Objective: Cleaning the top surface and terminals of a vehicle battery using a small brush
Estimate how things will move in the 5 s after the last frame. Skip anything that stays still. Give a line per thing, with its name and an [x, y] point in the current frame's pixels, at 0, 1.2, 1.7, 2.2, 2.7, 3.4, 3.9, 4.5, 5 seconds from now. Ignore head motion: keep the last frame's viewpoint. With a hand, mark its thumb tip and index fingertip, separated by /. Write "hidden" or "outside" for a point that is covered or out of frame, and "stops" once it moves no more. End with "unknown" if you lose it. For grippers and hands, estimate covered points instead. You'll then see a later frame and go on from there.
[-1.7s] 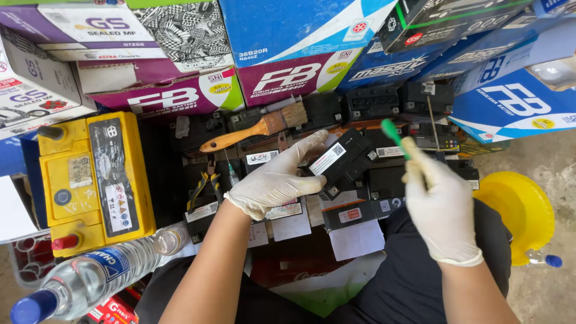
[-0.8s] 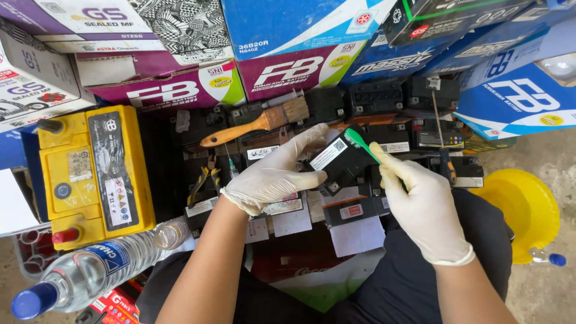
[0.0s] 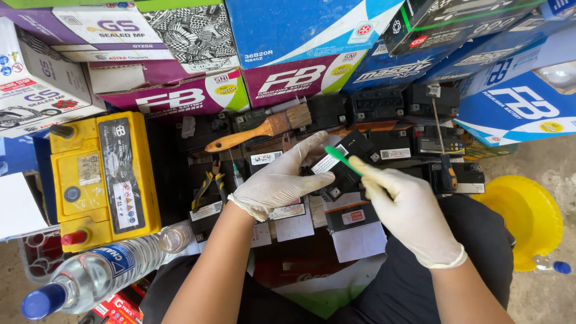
green and cream toothbrush: [358, 169] [358, 178] [361, 169] [348, 171] [342, 180] [361, 164] [368, 161] [366, 165] [361, 165]
left hand: [331, 176]/[327, 134] [333, 177]/[328, 133] [328, 182]/[317, 135] [329, 185]/[312, 133] [329, 187]/[315, 131] stops
right hand: [369, 188]/[353, 156] [369, 192]/[351, 164] [371, 187]/[358, 156] [362, 188]/[341, 159] [355, 194]/[334, 169] [373, 182]/[355, 154] [375, 180]/[363, 149] [373, 184]/[357, 153] [371, 182]/[355, 154]

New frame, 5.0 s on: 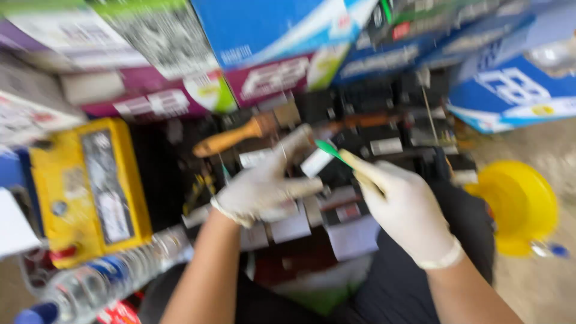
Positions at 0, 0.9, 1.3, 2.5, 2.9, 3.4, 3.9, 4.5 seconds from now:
green and cream toothbrush: [349, 162] [353, 172] [357, 166] [362, 156] [382, 155] [386, 152] [364, 168] [353, 175]
left hand: [317, 183]/[306, 129] [320, 185]/[309, 131] [318, 178]/[310, 131] [318, 177]/[320, 135] [319, 177]/[320, 137] [320, 176]/[322, 135] [314, 176]/[316, 137] [302, 182]/[307, 136]
right hand: [361, 179]/[343, 151] [364, 190]/[346, 159] [369, 187]/[349, 155] [372, 177]/[357, 143] [392, 170]/[376, 142] [397, 170]/[381, 139] [377, 184]/[359, 157] [366, 190]/[346, 165]

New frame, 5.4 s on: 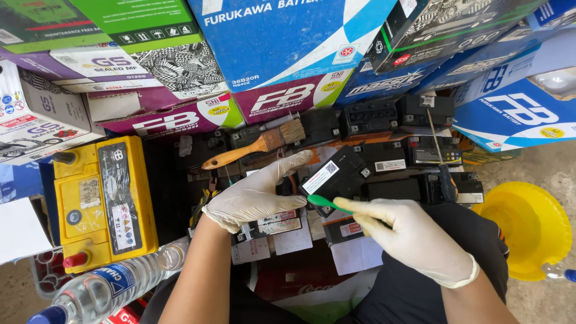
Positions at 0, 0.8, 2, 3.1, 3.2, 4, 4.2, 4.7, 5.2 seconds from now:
green and cream toothbrush: [346, 210] [346, 214] [374, 170] [365, 173] [364, 176] [370, 172] [354, 185] [359, 181] [367, 172]
left hand: [303, 202]/[312, 155] [292, 184]/[307, 146] [319, 195]/[318, 150] [320, 197]/[322, 151] [319, 196]/[322, 150] [320, 195]/[320, 150] [320, 195]/[322, 149] [321, 195]/[322, 150] [323, 195]/[330, 152]
right hand: [358, 220]/[336, 199] [361, 225]/[338, 203] [387, 188]/[372, 157] [373, 193]/[359, 161] [372, 193]/[359, 162] [380, 189]/[368, 158] [364, 203]/[347, 173] [366, 199]/[354, 170] [377, 187]/[364, 159]

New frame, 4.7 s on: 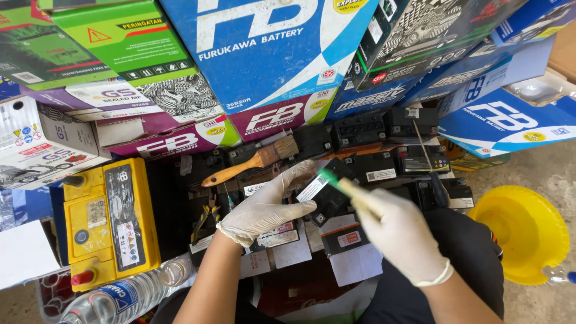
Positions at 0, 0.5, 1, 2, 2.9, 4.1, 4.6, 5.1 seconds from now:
green and cream toothbrush: [349, 191] [356, 182] [351, 188] [350, 185] [342, 193] [345, 190] [344, 190] [354, 179]
right hand: [358, 208]/[344, 181] [367, 196]/[352, 171] [360, 205]/[346, 179] [356, 202]/[344, 173] [351, 208]/[334, 181] [354, 206]/[337, 179] [354, 205]/[337, 178] [363, 193]/[351, 167]

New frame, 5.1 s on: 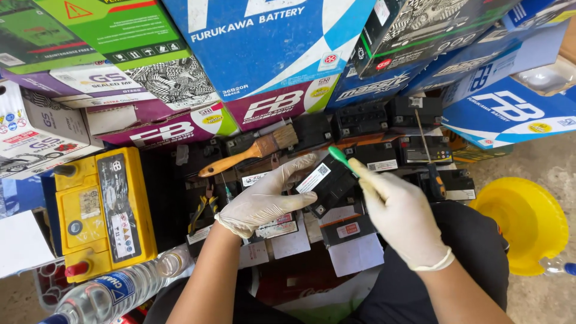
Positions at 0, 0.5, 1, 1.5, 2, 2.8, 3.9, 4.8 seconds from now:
green and cream toothbrush: [356, 171] [353, 174] [345, 182] [362, 184] [367, 189] [367, 185] [325, 201] [335, 190]
left hand: [315, 197]/[321, 158] [315, 197]/[319, 157] [314, 197]/[318, 156] [314, 196]/[318, 157] [314, 197]/[319, 157] [313, 199]/[332, 174] [296, 207]/[302, 165] [294, 203]/[293, 160]
right hand: [365, 186]/[354, 159] [362, 192]/[349, 163] [354, 197]/[339, 170] [372, 205]/[359, 173] [378, 210]/[370, 179] [374, 202]/[365, 173] [336, 218]/[321, 188] [349, 209]/[334, 180]

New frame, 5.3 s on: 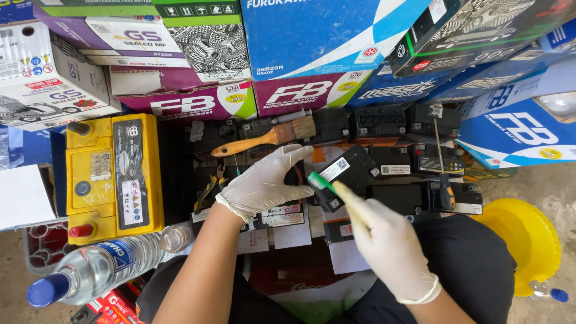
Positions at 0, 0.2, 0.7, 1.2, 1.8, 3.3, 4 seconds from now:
green and cream toothbrush: [339, 193] [344, 190] [352, 181] [347, 184] [354, 180] [344, 188] [343, 189]
right hand: [352, 212]/[337, 183] [357, 209]/[342, 179] [363, 200]/[352, 173] [361, 203]/[347, 175] [365, 198]/[353, 170] [357, 209]/[341, 178] [359, 208]/[342, 177]

